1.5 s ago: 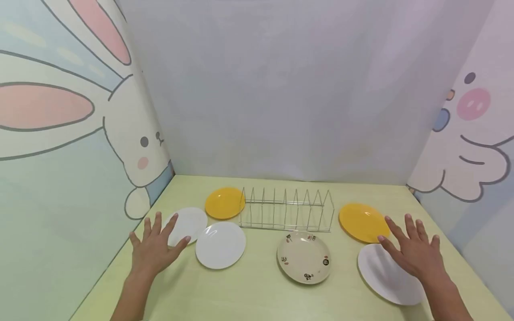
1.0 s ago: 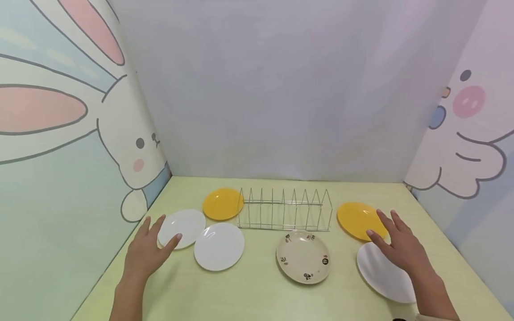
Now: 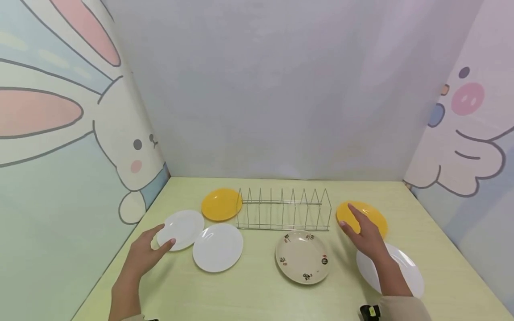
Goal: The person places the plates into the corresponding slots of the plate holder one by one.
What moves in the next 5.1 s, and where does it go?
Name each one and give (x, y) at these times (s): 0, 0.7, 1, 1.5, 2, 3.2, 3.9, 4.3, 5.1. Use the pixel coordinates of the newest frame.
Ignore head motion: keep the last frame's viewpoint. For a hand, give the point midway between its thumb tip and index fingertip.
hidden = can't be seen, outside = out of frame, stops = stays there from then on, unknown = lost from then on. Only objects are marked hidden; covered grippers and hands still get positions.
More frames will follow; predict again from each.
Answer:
small white plate: (181, 229) (181, 229) (181, 229) (181, 229) (181, 229) (176, 231) (170, 221) (172, 220) (182, 212)
left hand: (163, 236) (160, 236) (161, 233) (159, 232) (156, 235) (151, 237) (149, 226) (149, 226) (160, 219)
right hand: (348, 216) (335, 206) (332, 203) stops

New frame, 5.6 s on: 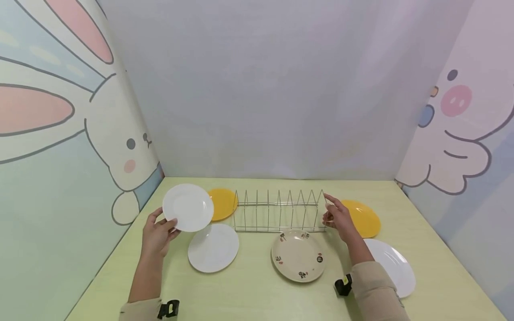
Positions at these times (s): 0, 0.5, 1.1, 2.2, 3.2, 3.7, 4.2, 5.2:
small white plate: (188, 208) (197, 200) (205, 195) (229, 194) (240, 196) (242, 201) stops
left hand: (167, 215) (178, 209) (187, 203) (215, 199) (233, 198) (236, 202) (236, 205) (222, 211)

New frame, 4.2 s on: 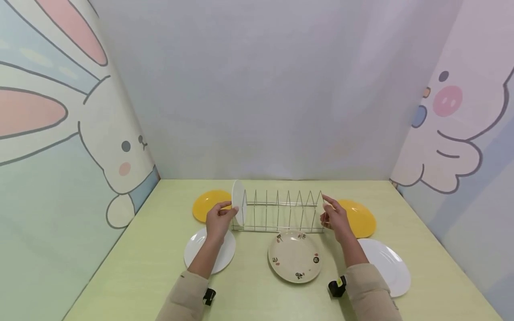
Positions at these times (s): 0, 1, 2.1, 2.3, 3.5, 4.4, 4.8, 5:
small yellow plate: (209, 204) (209, 204) (209, 204) (209, 204) (213, 207) (201, 197) stops
left hand: (233, 207) (219, 213) (199, 208) (197, 205) (193, 215) (180, 203) stops

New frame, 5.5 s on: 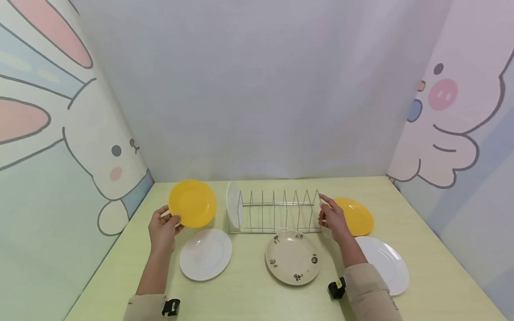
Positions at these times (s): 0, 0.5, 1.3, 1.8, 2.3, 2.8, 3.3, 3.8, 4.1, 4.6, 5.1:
small yellow plate: (192, 203) (194, 198) (199, 188) (218, 186) (230, 192) (238, 199) (242, 207) stops
left hand: (172, 212) (172, 208) (181, 198) (203, 196) (218, 200) (230, 205) (235, 211) (236, 210) (239, 212) (240, 223) (228, 236)

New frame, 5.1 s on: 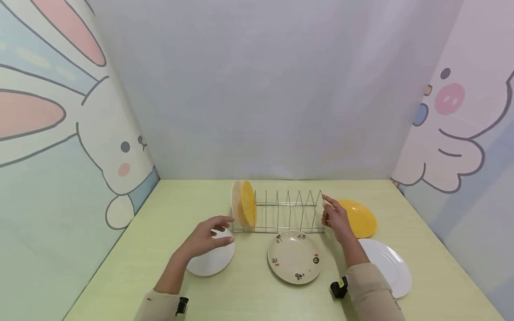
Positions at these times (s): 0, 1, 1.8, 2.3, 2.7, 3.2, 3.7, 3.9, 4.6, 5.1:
white plate: (210, 254) (210, 254) (209, 250) (206, 249) (203, 247) (202, 235) (206, 236) (208, 236) (210, 221) (216, 203)
left hand: (232, 232) (197, 231) (195, 241) (193, 241) (188, 235) (183, 225) (184, 228) (185, 229) (184, 222) (191, 208)

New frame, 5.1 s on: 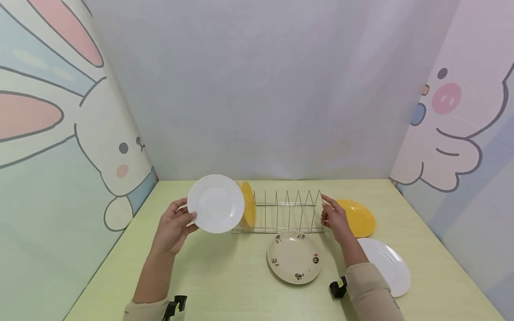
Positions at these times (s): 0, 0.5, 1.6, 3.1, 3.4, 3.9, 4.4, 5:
white plate: (216, 203) (230, 194) (248, 196) (258, 205) stops
left hand: (191, 209) (210, 202) (239, 207) (253, 210) (255, 210) (265, 231) (271, 247) (273, 252)

